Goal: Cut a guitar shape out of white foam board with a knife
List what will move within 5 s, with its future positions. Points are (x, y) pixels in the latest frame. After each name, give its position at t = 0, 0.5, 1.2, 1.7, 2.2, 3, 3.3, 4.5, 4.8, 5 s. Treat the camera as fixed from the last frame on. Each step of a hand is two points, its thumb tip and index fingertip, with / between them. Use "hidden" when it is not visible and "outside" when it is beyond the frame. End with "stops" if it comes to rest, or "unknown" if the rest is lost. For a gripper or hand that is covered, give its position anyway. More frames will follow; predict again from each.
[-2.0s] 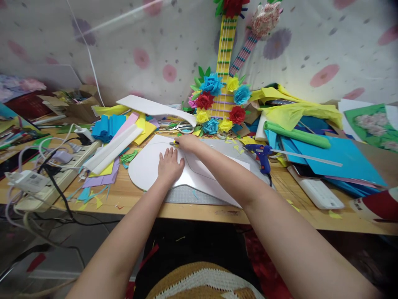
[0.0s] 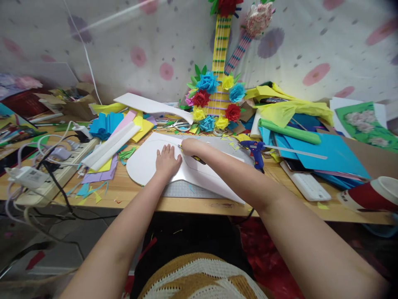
white guitar-shaped foam board: (180, 169) (180, 169) (180, 169) (180, 169) (180, 169) (176, 159) stops
yellow and black utility knife: (193, 156) (195, 159) (196, 165) (197, 168) (199, 170) (194, 156) (193, 157) (199, 158) stops
left hand: (179, 155)/(173, 147) (179, 155)/(173, 147) (180, 155)/(173, 147) (179, 155)/(172, 147) (179, 155)/(172, 147) (173, 148)/(166, 141) (174, 147)/(166, 141) unknown
right hand: (184, 152)/(186, 150) (185, 154)/(186, 152) (183, 157)/(183, 153) (186, 160)/(186, 157) (187, 162)/(187, 159) (184, 151)/(184, 148) (184, 152)/(184, 148) (194, 158)/(194, 155) (197, 158)/(196, 155) (200, 158)/(197, 155)

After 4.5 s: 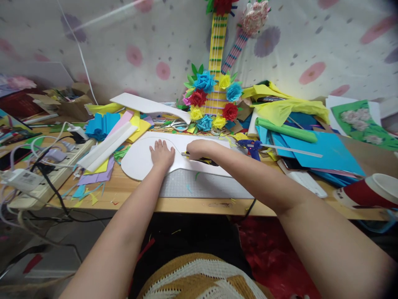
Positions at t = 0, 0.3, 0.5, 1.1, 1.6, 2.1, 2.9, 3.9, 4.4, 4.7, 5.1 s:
white guitar-shaped foam board: (174, 159) (174, 159) (175, 159) (175, 160) (175, 160) (176, 166) (171, 169) (169, 174) (169, 168) (169, 165) (167, 164)
yellow and black utility knife: (197, 158) (198, 156) (197, 155) (200, 154) (204, 144) (203, 136) hidden hidden (210, 139) stops
white curved foam board offcut: hidden hidden hidden hidden hidden hidden (201, 149) (170, 132) (147, 133) (129, 133) (111, 134)
right hand: (192, 158)/(191, 155) (195, 158)/(194, 155) (197, 158)/(194, 155) (202, 157)/(198, 155) (202, 149)/(199, 143) (200, 139)/(200, 131) (196, 127)/(202, 132) (192, 136)/(194, 137) (177, 164)/(179, 150) (183, 179)/(177, 154) (191, 167)/(177, 146)

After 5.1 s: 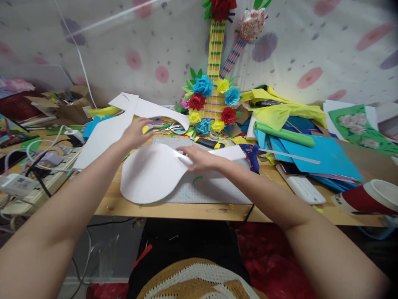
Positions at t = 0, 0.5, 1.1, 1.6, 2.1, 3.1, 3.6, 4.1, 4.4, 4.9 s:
white guitar-shaped foam board: (165, 169) (167, 157) (170, 172) (176, 175) (173, 161) (190, 115) (181, 122) (183, 123) (183, 124) (186, 122)
yellow and black utility knife: (207, 143) (203, 137) (204, 142) (204, 146) (214, 143) (216, 131) (203, 148) (201, 153) (202, 152) (209, 144)
left hand: (153, 133)/(152, 123) (163, 135)/(162, 137) (164, 150)/(164, 151) (180, 157)/(172, 147) (171, 141)/(167, 136) (198, 157)/(203, 166) (183, 159)/(185, 158) (183, 162)/(185, 159) stops
right hand: (189, 171)/(176, 150) (196, 139)/(193, 134) (206, 147)/(206, 139) (207, 149)/(206, 144) (209, 147)/(209, 143) (208, 130)/(209, 127) (201, 149)/(201, 146) (198, 155)/(199, 153) (200, 153)/(200, 151) (206, 146)/(207, 144)

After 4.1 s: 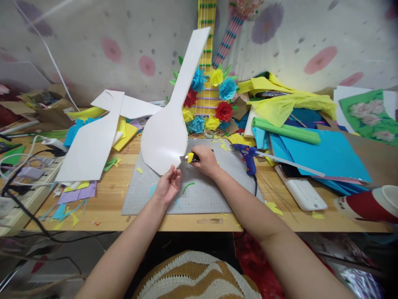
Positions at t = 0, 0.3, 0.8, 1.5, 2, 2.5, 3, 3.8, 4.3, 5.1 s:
white guitar-shaped foam board: (169, 127) (170, 128) (172, 126) (175, 127) (170, 131) (168, 139) (163, 142) (166, 144) (156, 133) (168, 148)
yellow and black utility knife: (193, 157) (194, 156) (201, 146) (198, 150) (200, 151) (197, 152) (192, 158) (195, 155) (203, 141) (200, 115)
left hand: (172, 168)/(173, 167) (172, 169)/(173, 168) (173, 169)/(174, 168) (172, 168)/(177, 168) (186, 124)/(185, 127) (193, 124)/(187, 131) (182, 115)/(174, 126) (187, 118)/(177, 129) (167, 102)/(165, 114) unknown
right hand: (189, 160)/(190, 157) (191, 157)/(192, 155) (197, 150)/(198, 147) (189, 152)/(192, 152) (192, 154)/(195, 152) (190, 157)/(193, 156) (189, 160)/(190, 158) (192, 157)/(193, 157) (199, 148)/(200, 142) (196, 126)/(196, 118)

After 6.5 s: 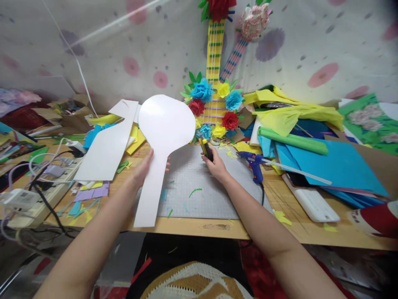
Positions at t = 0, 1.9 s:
yellow and black utility knife: (206, 149) (184, 173)
left hand: (155, 148)/(166, 155) (167, 149)/(172, 159)
right hand: (202, 157)/(202, 149) (193, 176)/(191, 174)

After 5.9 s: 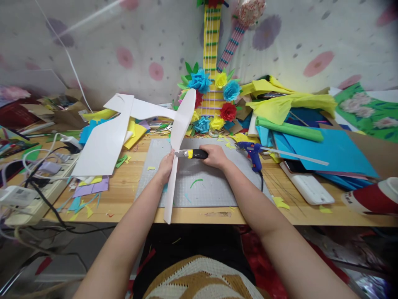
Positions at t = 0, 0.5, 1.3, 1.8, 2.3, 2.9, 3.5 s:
yellow and black utility knife: (195, 154) (198, 151) (194, 141) (202, 143) (188, 161) (190, 156) (189, 157)
right hand: (203, 158)/(200, 155) (205, 153)/(204, 152) (185, 153)/(190, 149) (195, 152)/(201, 149) (192, 165)/(190, 161) (193, 161)/(193, 158) (192, 161)/(191, 158)

